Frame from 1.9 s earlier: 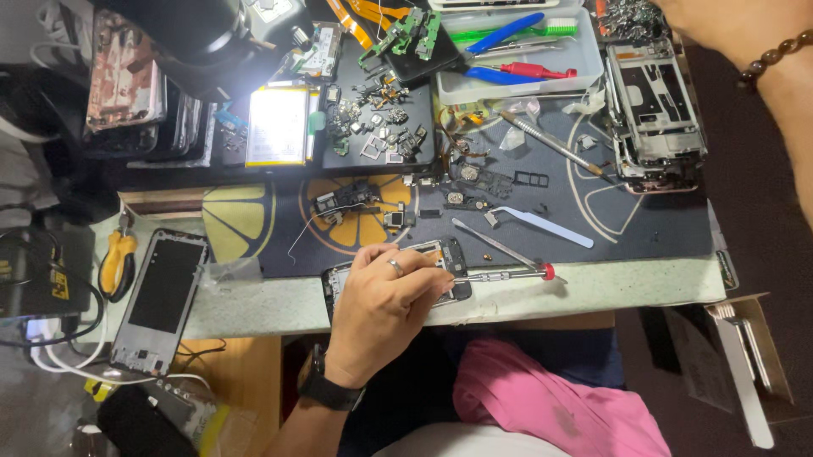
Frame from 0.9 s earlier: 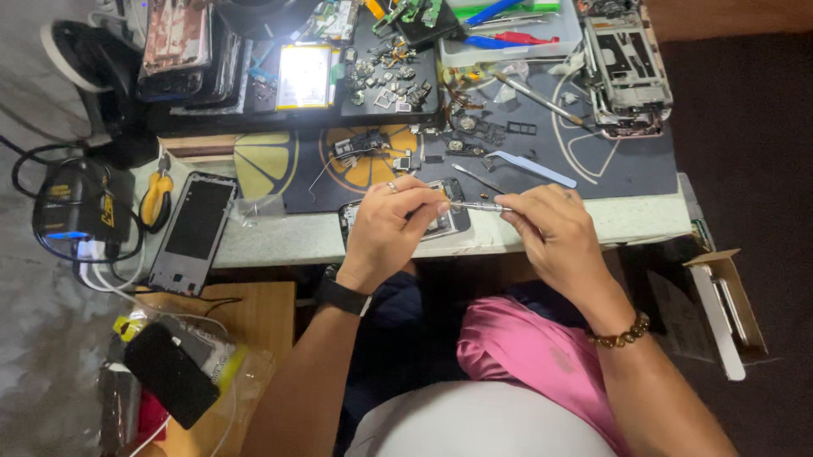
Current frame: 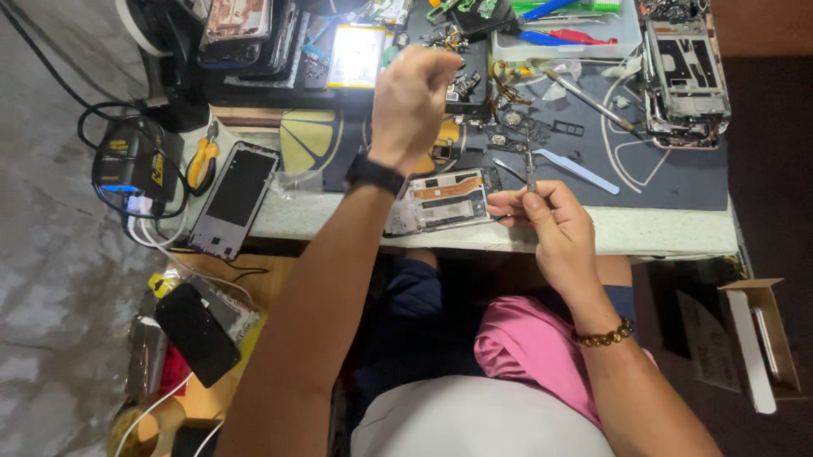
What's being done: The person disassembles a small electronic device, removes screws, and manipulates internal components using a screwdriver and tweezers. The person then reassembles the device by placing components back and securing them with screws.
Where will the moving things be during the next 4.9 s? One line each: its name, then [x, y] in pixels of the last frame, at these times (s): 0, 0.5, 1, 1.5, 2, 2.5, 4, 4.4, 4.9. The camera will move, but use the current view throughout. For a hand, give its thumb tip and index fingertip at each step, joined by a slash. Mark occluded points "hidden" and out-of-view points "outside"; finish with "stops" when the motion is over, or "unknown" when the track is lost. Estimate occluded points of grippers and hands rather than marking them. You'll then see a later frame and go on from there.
silver screwdriver with red cap: [530, 180] [535, 177] [544, 183] [583, 174] [566, 176] [567, 193] [505, 179] stops
opened phone chassis with orange ribbon cable: [426, 203] [426, 203] [439, 194] [439, 209] [445, 213] [449, 210] [439, 206] stops
small black phone speaker cover: [492, 189] [492, 189] [491, 187] [496, 208] [499, 214] [500, 212] [493, 213] stops
left hand: [448, 68]/[454, 61] [453, 41]/[463, 32] [457, 206]/[447, 176] [460, 236]/[454, 195] [459, 238]/[453, 199] [459, 237]/[455, 198] [457, 236]/[453, 199] [471, 211]/[462, 202] [479, 198]/[476, 193]
right hand: [532, 192]/[518, 197] [537, 189]/[522, 192] [547, 190]/[552, 173] [582, 171]/[587, 167] [562, 178]/[574, 167] [566, 193]/[585, 168] [489, 182]/[508, 179] [491, 186]/[499, 177] [496, 186]/[504, 171]

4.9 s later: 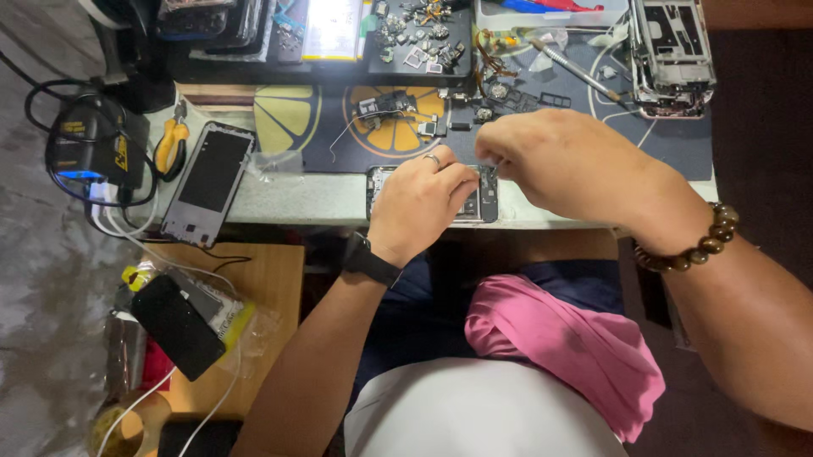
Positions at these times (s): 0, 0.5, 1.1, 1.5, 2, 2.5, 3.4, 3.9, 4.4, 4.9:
silver screwdriver with red cap: [500, 161] [520, 163] [539, 172] [527, 162] [530, 164] [526, 167] [538, 162] [587, 75] [581, 82] [580, 83]
left hand: [474, 185]/[471, 179] [474, 185]/[470, 179] [473, 184]/[470, 181] [470, 174]/[470, 172] [444, 121]/[441, 123] [444, 28]/[440, 34] [463, 207]/[449, 173] [468, 231]/[451, 172] [468, 230]/[451, 171] [466, 231]/[454, 158]
right hand: [492, 172]/[500, 155] [513, 174]/[510, 158] [543, 172]/[546, 168] [532, 162]/[540, 157] [531, 165]/[539, 159] [529, 169]/[536, 163] [545, 160]/[555, 155] [600, 85]/[603, 84] [592, 96]/[585, 91] [563, 131]/[567, 128]

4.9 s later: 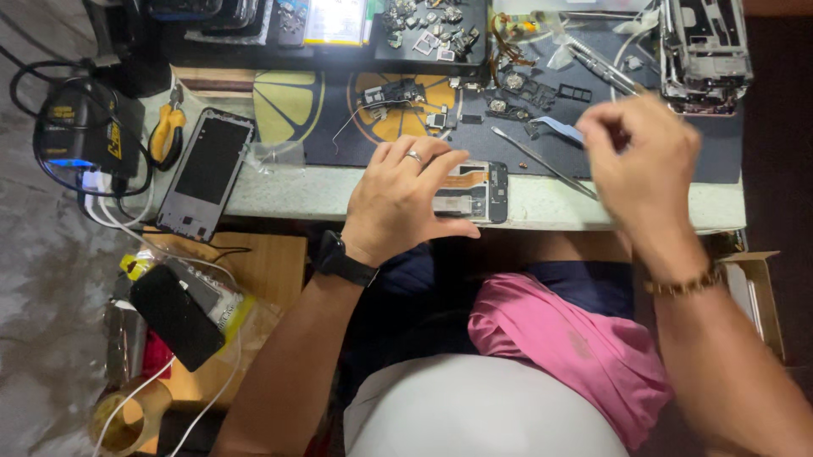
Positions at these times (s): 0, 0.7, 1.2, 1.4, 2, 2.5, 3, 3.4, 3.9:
small black phone speaker cover: [498, 192] [507, 192] [508, 192] [508, 195] [512, 195] [516, 195] [514, 193] [538, 172] [535, 167]
left hand: [473, 233]/[462, 155] [471, 231]/[470, 164] [472, 231]/[470, 167] [472, 232]/[470, 166] [473, 230]/[458, 165] [471, 230]/[458, 161] [480, 227]/[466, 165] [480, 197]/[478, 173] [498, 175]/[506, 163]
right hand: [582, 128]/[586, 125] [491, 193]/[518, 200] [495, 192]/[518, 201] [494, 192]/[515, 201] [491, 183]/[507, 188] [531, 170]/[519, 183] [536, 172]/[527, 178] [560, 163]/[557, 163] [561, 168]/[565, 167]

